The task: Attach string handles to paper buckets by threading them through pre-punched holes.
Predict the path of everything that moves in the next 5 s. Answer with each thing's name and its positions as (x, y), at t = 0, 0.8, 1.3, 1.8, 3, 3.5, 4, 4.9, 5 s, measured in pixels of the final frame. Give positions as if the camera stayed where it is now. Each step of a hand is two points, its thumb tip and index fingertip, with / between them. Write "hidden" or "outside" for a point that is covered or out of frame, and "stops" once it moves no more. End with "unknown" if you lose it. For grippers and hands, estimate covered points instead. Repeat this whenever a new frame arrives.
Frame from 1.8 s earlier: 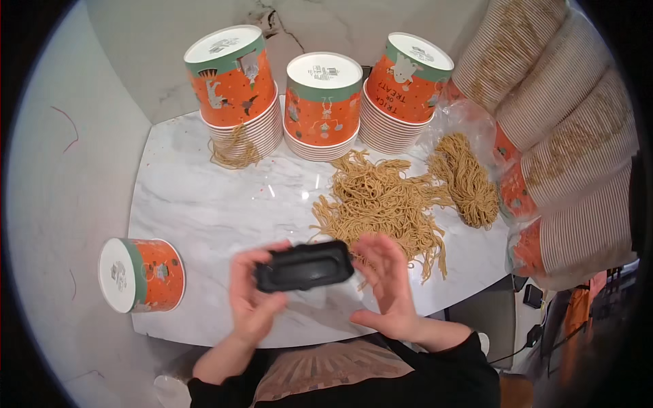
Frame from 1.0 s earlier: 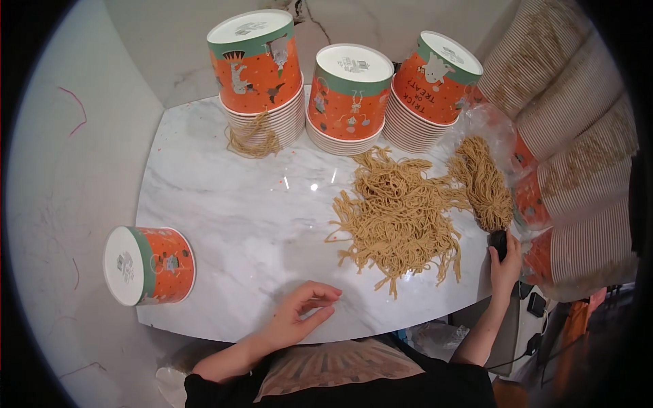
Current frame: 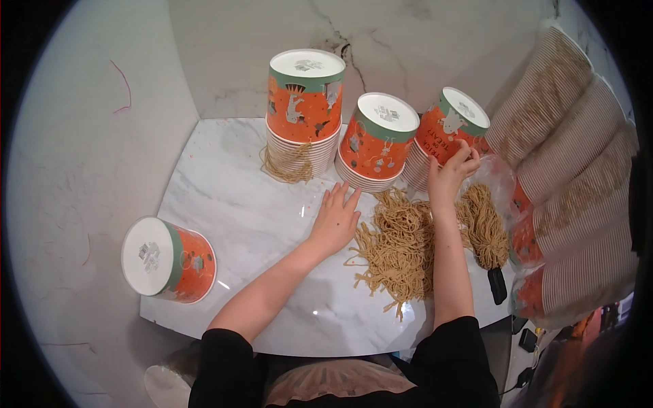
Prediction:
orange paper bucket with skeleton print: (377, 136) (376, 120) (392, 85) (387, 167) (334, 217) stops
left hand: (356, 214)/(358, 189) (360, 199)/(358, 166) (360, 198)/(358, 166) (348, 199)/(350, 177) (285, 373)/(295, 389) outside unknown
right hand: (435, 159)/(459, 139) (385, 125)/(392, 115) (418, 92)/(426, 83) (456, 199)/(448, 193) (372, 317)/(375, 295) (493, 367)/(503, 347) unknown

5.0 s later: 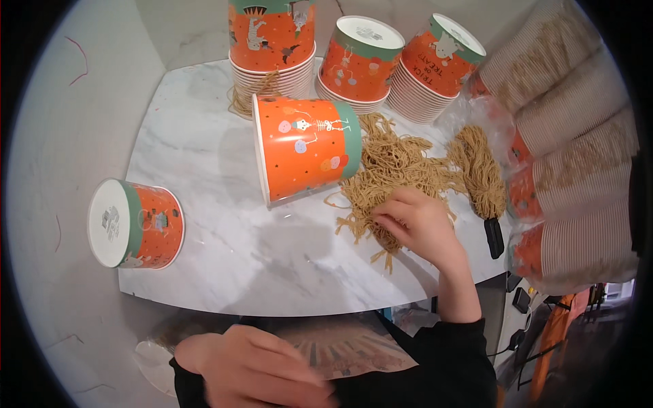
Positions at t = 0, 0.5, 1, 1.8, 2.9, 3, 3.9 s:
piece of tan string: hidden (353, 204) (363, 254) (311, 261) (331, 275) (343, 261) (352, 167)
left hand: outside (437, 369)/(516, 390) (347, 266)/(359, 248) (298, 289)/(303, 262) (319, 307)/(319, 304) (323, 284)/(327, 272) (298, 187)/(302, 196)
right hand: (382, 220)/(383, 214) (359, 208)/(360, 204) (369, 264)/(371, 255) (413, 216)/(421, 216) (390, 245)/(388, 212) (332, 301)/(313, 242) (404, 167)/(407, 159)

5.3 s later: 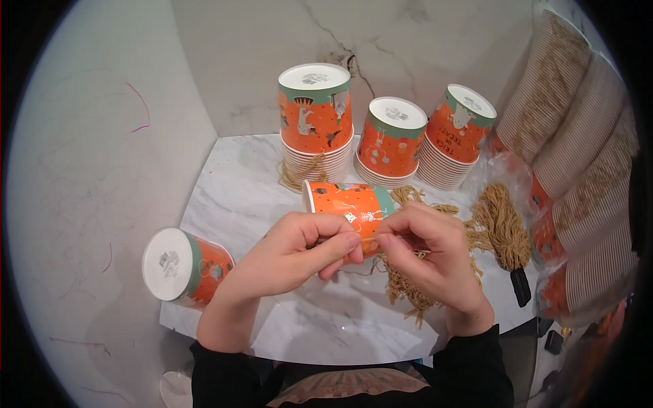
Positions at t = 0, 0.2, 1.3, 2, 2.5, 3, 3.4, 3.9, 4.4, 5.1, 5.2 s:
orange paper bucket with skeleton print: (348, 216) (348, 216) (348, 216) (348, 216) (348, 216) (343, 238) (322, 231) (316, 233) (317, 233) (309, 236) (309, 236)
piece of tan string: (368, 239) (368, 233) (375, 254) (372, 238) (392, 218) (353, 249) (340, 244) (325, 252) (326, 254) stops
left hand: (354, 236)/(355, 262) (352, 235)/(345, 243) (369, 253)/(366, 273) (364, 229)/(361, 261) (409, 383)/(435, 388) (311, 253)/(296, 235) (332, 268)/(315, 230) (322, 275)/(315, 237) (316, 268)/(321, 244) (316, 263)/(322, 252) (313, 264)/(315, 253)
right hand: (382, 242)/(385, 238) (390, 235)/(395, 231) (385, 258)/(383, 248) (381, 246)/(382, 234) (399, 216)/(404, 206) (372, 263)/(359, 249) (354, 249)/(355, 241) (335, 259)/(339, 249) (335, 260)/(339, 250) (342, 267)/(339, 255) (347, 261)/(344, 249)

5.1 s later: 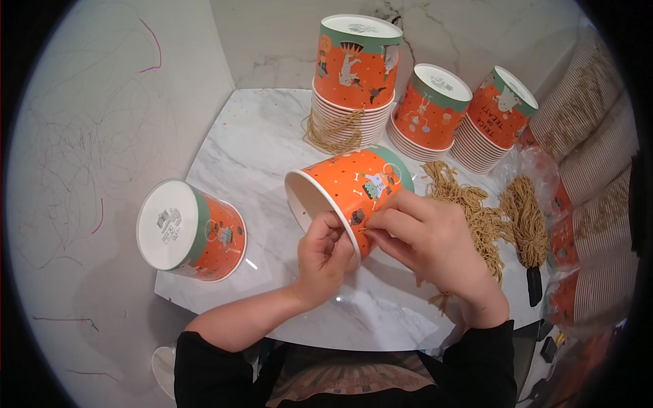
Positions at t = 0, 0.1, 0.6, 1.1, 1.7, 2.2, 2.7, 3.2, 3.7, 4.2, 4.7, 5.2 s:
orange paper bucket with skeleton print: (347, 200) (347, 200) (349, 233) (390, 223) (387, 219) (380, 226) (363, 248) (380, 228) (407, 214) (419, 222) stops
piece of tan string: (363, 230) (367, 226) (380, 230) (374, 245) (384, 243) (374, 267) (361, 273) (381, 255) (410, 250) (419, 216) (408, 212) (411, 227)
left hand: (348, 234)/(355, 221) (344, 234)/(347, 222) (353, 254)/(346, 250) (362, 239)/(363, 232) (369, 261)/(365, 237) (352, 251)/(367, 243) (322, 267)/(320, 258) (343, 210)/(328, 215) (399, 237)/(410, 208) (397, 205)/(392, 205) (414, 219)/(404, 202) (409, 233)/(407, 221)
right hand: (380, 241)/(381, 226) (388, 234)/(388, 220) (399, 225)/(395, 219) (381, 254)/(377, 228) (392, 267)/(386, 256) (393, 286)/(386, 281) (412, 294)/(405, 290) (421, 271)/(415, 268) (426, 262)/(423, 253) (447, 232)/(451, 228) (442, 204)/(433, 198) (447, 225)/(445, 213)

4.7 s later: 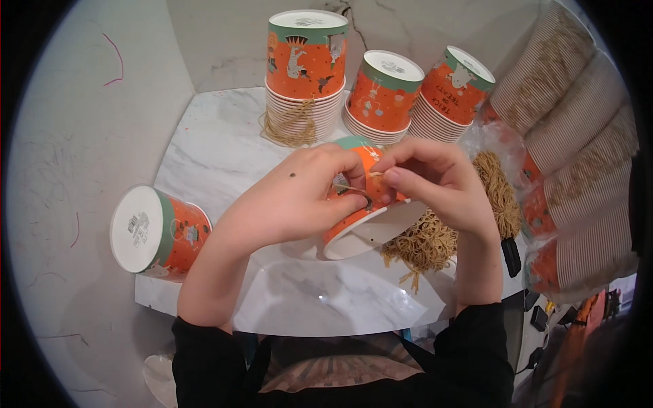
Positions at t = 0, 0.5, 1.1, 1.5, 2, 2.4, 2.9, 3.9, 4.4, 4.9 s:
orange paper bucket with skeleton print: (369, 199) (370, 196) (357, 194) (358, 195) (359, 199) (362, 198) (359, 200) (363, 195) (371, 196) (376, 205)
piece of tan string: (357, 190) (363, 205) (361, 191) (366, 195) (378, 209) (395, 197) (390, 192) (389, 179) (398, 172) (403, 172)
left hand: (365, 197)/(354, 181) (361, 210)/(358, 199) (368, 202)/(363, 196) (368, 206)/(369, 195) (362, 216)/(377, 211) (385, 202)/(388, 204) (385, 185)/(385, 184) (389, 175)/(392, 173) (392, 165)/(392, 155) (395, 176)/(397, 165)
right hand: (390, 178)/(380, 173) (401, 201)/(397, 188) (389, 202)/(387, 189) (388, 216)/(396, 196) (404, 207)/(406, 202) (407, 205)/(411, 199) (385, 209)/(396, 190) (394, 187)/(395, 175) (406, 177)/(405, 167) (413, 174)/(410, 167)

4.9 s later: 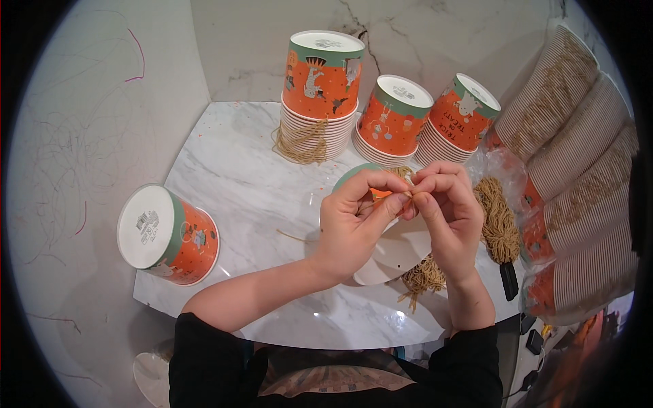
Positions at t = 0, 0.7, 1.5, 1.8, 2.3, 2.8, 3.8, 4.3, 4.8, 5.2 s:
orange paper bucket with skeleton print: (382, 223) (378, 220) (368, 205) (368, 205) (372, 209) stops
piece of tan string: (409, 194) (409, 194) (409, 190) (411, 189) (406, 190) (406, 196) (393, 223) (387, 220) (384, 215) (394, 216)
left hand: (401, 197)/(403, 187) (399, 199)/(402, 189) (393, 198)/(399, 197) (402, 196)/(402, 198) (399, 185)/(399, 188) (397, 186)/(393, 194) (387, 229)/(380, 221) (384, 225)/(381, 216) (382, 221)/(379, 212) (383, 216)/(377, 212)
right hand: (418, 196)/(416, 189) (414, 197)/(414, 189) (415, 189)/(410, 187) (414, 193)/(411, 188) (415, 196)/(414, 186) (419, 199)/(421, 193) (411, 228)/(413, 218) (415, 226)/(418, 218) (415, 220)/(418, 215) (419, 220)/(419, 212)

